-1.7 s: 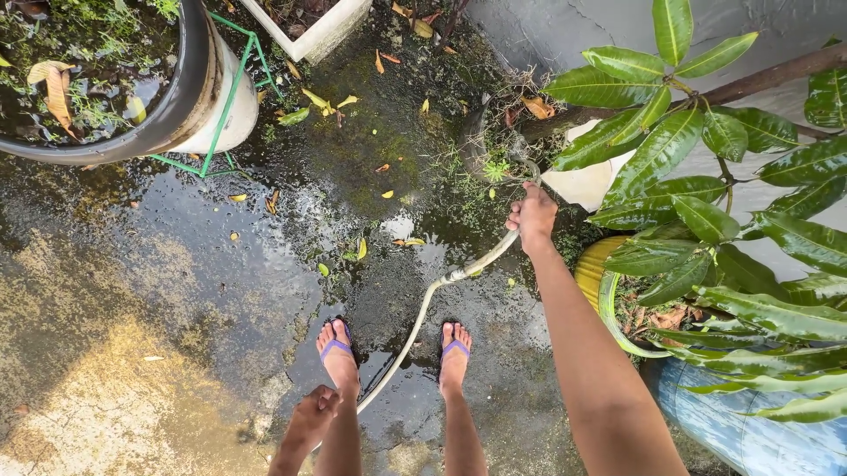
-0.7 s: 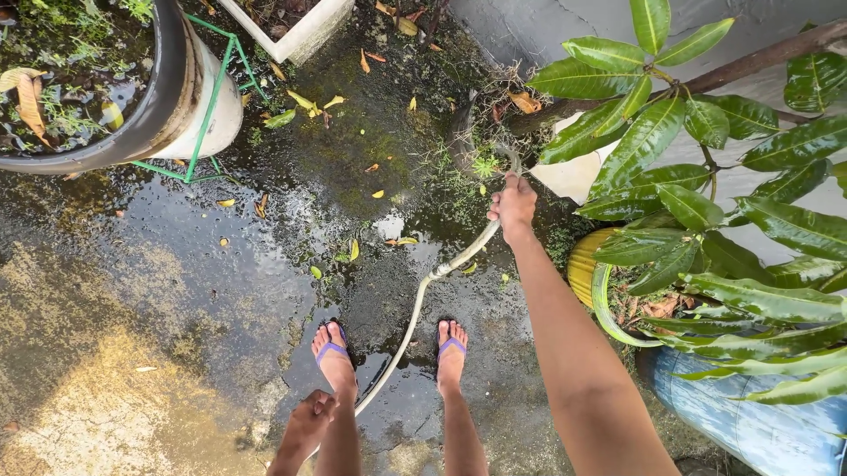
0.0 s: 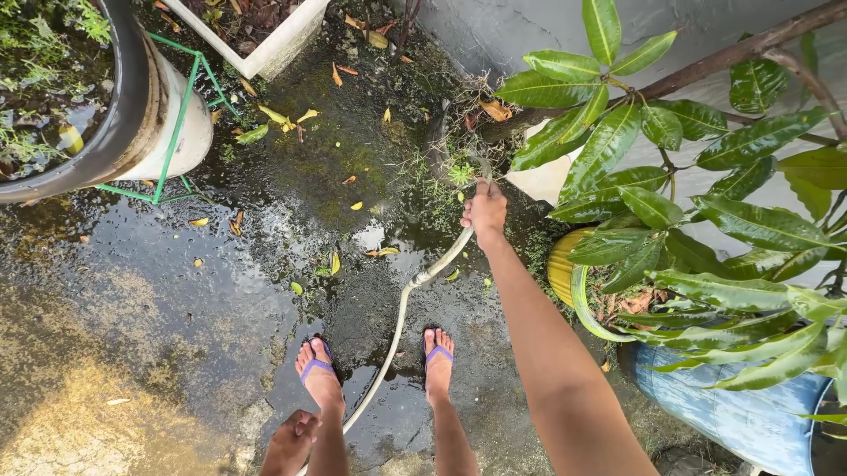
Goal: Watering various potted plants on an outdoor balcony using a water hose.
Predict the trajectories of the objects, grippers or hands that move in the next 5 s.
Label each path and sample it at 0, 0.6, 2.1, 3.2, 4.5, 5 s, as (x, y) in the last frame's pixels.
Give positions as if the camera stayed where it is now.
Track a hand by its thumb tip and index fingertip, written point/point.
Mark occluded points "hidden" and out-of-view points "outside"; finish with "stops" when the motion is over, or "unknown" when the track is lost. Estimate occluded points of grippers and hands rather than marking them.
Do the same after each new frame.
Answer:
pale translucent water hose: (417, 280) (413, 277) (416, 278) (415, 393) (413, 288) (416, 271)
right hand: (481, 182)/(481, 179) (469, 177)/(471, 174) (479, 184)/(475, 178) (479, 342)/(473, 343) (493, 179)/(488, 169) (505, 168)/(500, 161)

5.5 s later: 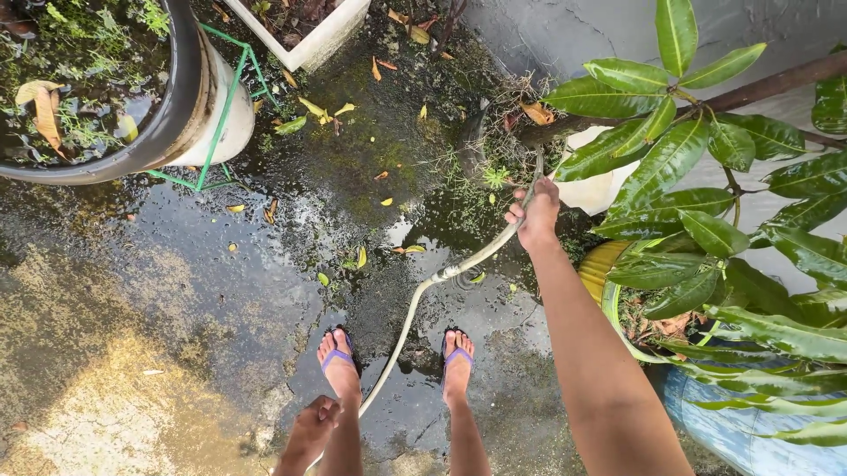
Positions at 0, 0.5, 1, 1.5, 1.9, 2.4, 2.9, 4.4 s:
right hand: (541, 183)/(536, 177) (530, 179)/(525, 175) (524, 178)/(518, 175) (519, 178)/(514, 174) (519, 180)/(512, 176) (521, 182)/(516, 179) (525, 188)/(519, 184) (527, 194)/(522, 189)

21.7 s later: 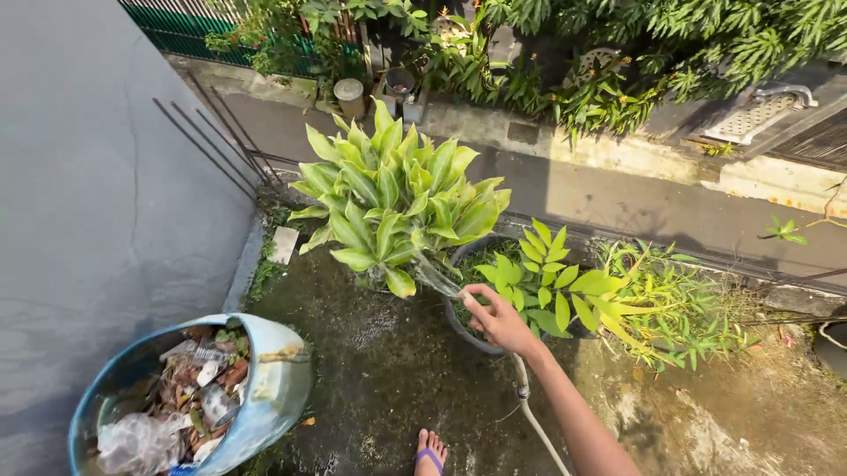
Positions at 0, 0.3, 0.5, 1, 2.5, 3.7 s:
pale translucent water hose: (523, 390) (544, 359) (528, 357) (532, 291) (414, 280) (486, 319)
right hand: (472, 298)/(467, 293) (499, 272)/(492, 263) (488, 271)/(481, 263) (519, 298)/(516, 290) (403, 281)/(404, 278) (428, 232)/(432, 229)

